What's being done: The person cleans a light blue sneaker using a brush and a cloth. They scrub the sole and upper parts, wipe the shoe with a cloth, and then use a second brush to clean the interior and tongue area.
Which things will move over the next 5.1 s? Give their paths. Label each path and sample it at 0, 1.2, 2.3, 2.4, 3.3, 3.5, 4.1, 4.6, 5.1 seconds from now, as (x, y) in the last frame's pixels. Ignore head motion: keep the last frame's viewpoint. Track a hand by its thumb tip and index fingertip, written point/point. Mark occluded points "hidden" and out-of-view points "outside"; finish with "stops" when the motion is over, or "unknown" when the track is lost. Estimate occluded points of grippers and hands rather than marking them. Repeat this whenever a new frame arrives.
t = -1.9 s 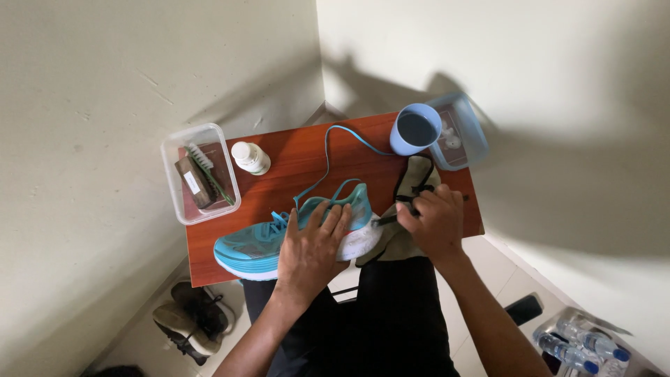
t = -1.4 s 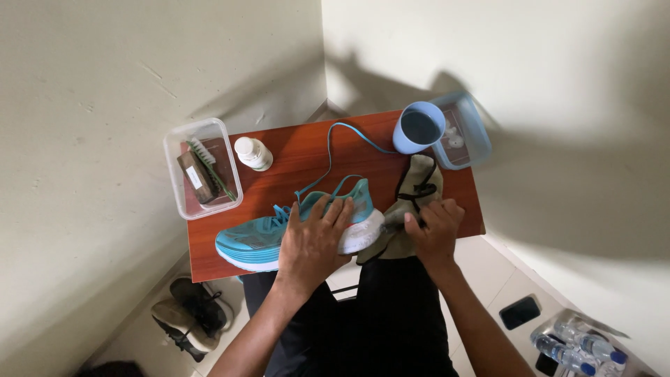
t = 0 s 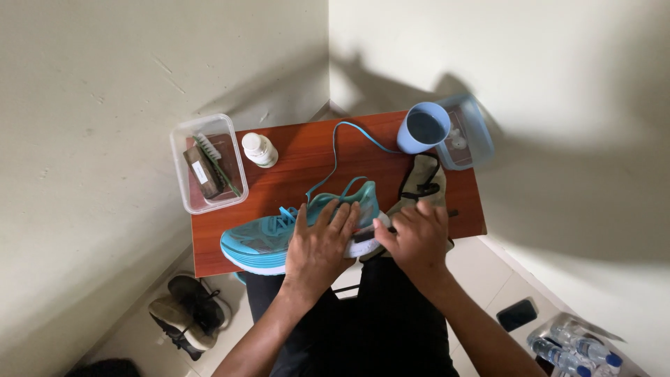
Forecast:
light blue sneaker with white sole: (304, 236) (346, 223) (328, 225) (327, 223) (297, 217) (313, 220) (304, 252) (260, 262) (286, 263)
long black cleaning brush: (400, 226) (438, 233) (391, 236) (397, 231) (373, 200) (382, 200) (346, 183) (352, 211) (353, 239)
left hand: (348, 254)/(358, 205) (371, 260)/(361, 210) (366, 262)/(335, 222) (359, 253)/(320, 215) (319, 248)/(295, 218) (332, 251)/(292, 223) (337, 322)/(275, 197) (295, 313)/(231, 253) (319, 306)/(260, 243)
right hand: (371, 218)/(401, 237) (438, 209)/(440, 245) (353, 256)/(395, 249) (380, 256)/(394, 220) (332, 213)/(342, 179) (356, 203)/(356, 182) (308, 185)/(305, 186) (344, 202)/(366, 221) (308, 252)/(358, 250)

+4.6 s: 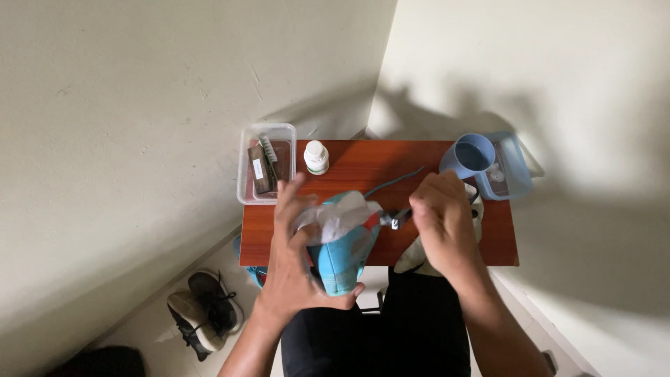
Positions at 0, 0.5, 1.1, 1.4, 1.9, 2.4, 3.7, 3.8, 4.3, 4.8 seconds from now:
light blue sneaker with white sole: (342, 239) (360, 246) (387, 238) (381, 252) (371, 262) (379, 275) (366, 273) (363, 272) (373, 271) (387, 277)
long black cleaning brush: (421, 209) (422, 232) (449, 249) (450, 223) (428, 238) (437, 251) (422, 266) (430, 239) (440, 242) (455, 246)
left hand: (365, 290)/(322, 226) (383, 289)/(342, 224) (415, 287)/(383, 222) (402, 308)/(370, 231) (388, 315)/(356, 243) (387, 336)/(372, 267) (366, 338)/(346, 267) (362, 334)/(336, 266) (378, 329)/(359, 259) (391, 339)/(382, 264)
right hand: (420, 198)/(427, 223) (383, 238)/(422, 245) (378, 260)/(430, 265) (414, 226)/(447, 233) (404, 233)/(422, 249) (407, 243)/(433, 260) (407, 259)/(416, 277) (416, 233)/(420, 255) (434, 229)/(436, 254) (444, 231)/(459, 258)

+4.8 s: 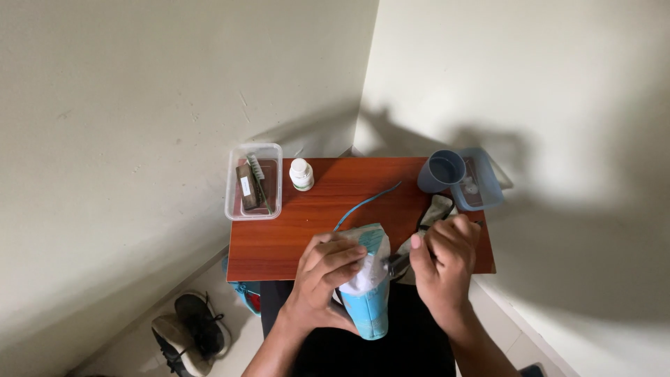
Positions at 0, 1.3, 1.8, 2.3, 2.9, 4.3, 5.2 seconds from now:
light blue sneaker with white sole: (364, 279) (378, 283) (388, 275) (379, 266) (369, 264) (377, 281) (383, 273)
long black cleaning brush: (427, 249) (442, 248) (443, 261) (435, 252) (425, 230) (443, 250) (443, 254)
left hand: (369, 338)/(359, 266) (394, 339)/(380, 268) (403, 330)/(386, 259) (397, 320)/(374, 251) (387, 312)/(353, 246) (381, 341)/(374, 273) (397, 329)/(380, 260)
right hand: (416, 235)/(431, 261) (428, 237)/(442, 264) (426, 257)/(438, 275) (419, 251)/(428, 264) (416, 215)/(420, 238) (413, 236)/(432, 261) (421, 249)/(434, 271)

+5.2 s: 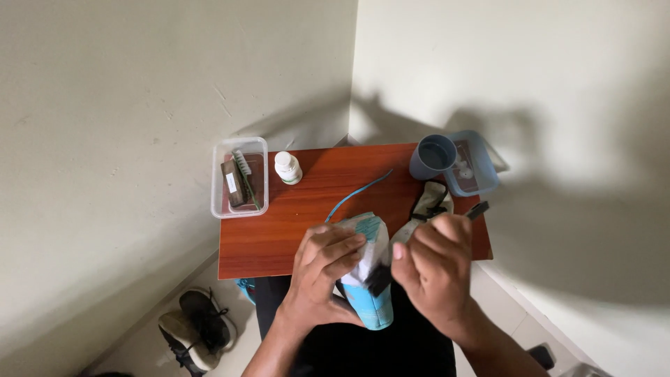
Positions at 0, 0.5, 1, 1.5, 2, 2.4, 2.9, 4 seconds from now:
light blue sneaker with white sole: (364, 269) (357, 269) (348, 270) (351, 266) (355, 255) (343, 252) (348, 250) (341, 254)
long black cleaning brush: (425, 247) (406, 255) (407, 235) (412, 225) (396, 258) (407, 252) (426, 257) (400, 246)
left hand: (381, 326)/(360, 256) (373, 323)/(348, 259) (360, 329)/(335, 261) (372, 317)/(336, 253) (353, 280)/(341, 230) (361, 280)/(341, 222) (366, 272)/(341, 220) (369, 306)/(344, 224)
right hand: (400, 244)/(417, 265) (384, 256)/(397, 274) (396, 222)/(400, 247) (395, 205)/(409, 234) (380, 245)/(380, 252) (376, 253)/(388, 254) (376, 255)/(393, 253) (347, 284)/(379, 270)

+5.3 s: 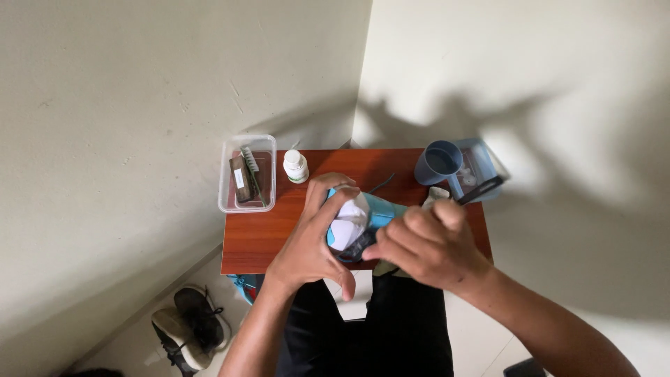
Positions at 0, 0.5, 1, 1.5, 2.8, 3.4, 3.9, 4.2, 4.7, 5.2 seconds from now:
light blue sneaker with white sole: (358, 218) (363, 215) (365, 212) (372, 206) (377, 201) (372, 204) (364, 211) (366, 217) (373, 232) (372, 226)
long black cleaning brush: (421, 218) (423, 216) (455, 201) (446, 215) (452, 204) (440, 196) (421, 208) (449, 168) (442, 188) (456, 187)
left hand: (357, 306)/(361, 194) (370, 259)/(361, 188) (370, 245)/(363, 182) (372, 244)/(363, 174) (377, 240)/(367, 172) (371, 240)/(365, 172) (360, 249)/(365, 179) (365, 248)/(368, 184) (373, 267)/(383, 209) (378, 260)/(381, 197)
right hand: (361, 254)/(387, 235) (358, 249)/(385, 233) (388, 215)/(409, 212) (380, 221)/(401, 229) (389, 207)/(410, 222) (389, 208)/(410, 216) (367, 236)/(390, 231) (393, 193)/(418, 194) (382, 239)/(418, 218) (390, 231)/(423, 212)

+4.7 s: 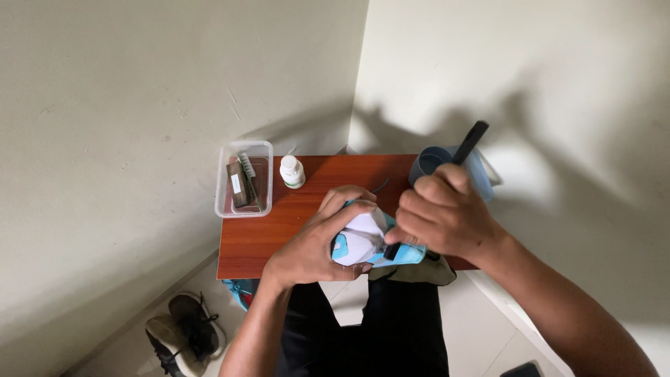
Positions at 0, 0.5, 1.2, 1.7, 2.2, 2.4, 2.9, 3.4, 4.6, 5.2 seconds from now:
light blue sneaker with white sole: (368, 236) (368, 229) (359, 218) (365, 213) (380, 215) (381, 212) (373, 212) (368, 219) (355, 271) (376, 276)
long black cleaning brush: (435, 192) (449, 191) (435, 198) (446, 188) (466, 195) (441, 214) (462, 194) (438, 206) (416, 230) (444, 270)
left hand: (369, 269)/(378, 212) (374, 263)/(377, 201) (361, 253)/(361, 190) (370, 249)/(366, 187) (383, 249)/(381, 185) (376, 247)/(373, 181) (377, 246)/(371, 182) (368, 255)/(374, 190) (347, 305)/(370, 243) (367, 308)/(385, 253)
right hand: (378, 241)/(413, 221) (385, 234)/(418, 215) (370, 252)/(401, 224) (380, 231)/(411, 207) (401, 226)/(428, 214) (381, 248)/(405, 234) (402, 218)/(426, 208) (373, 263)/(406, 237) (377, 287)/(403, 263) (417, 282)/(428, 268)

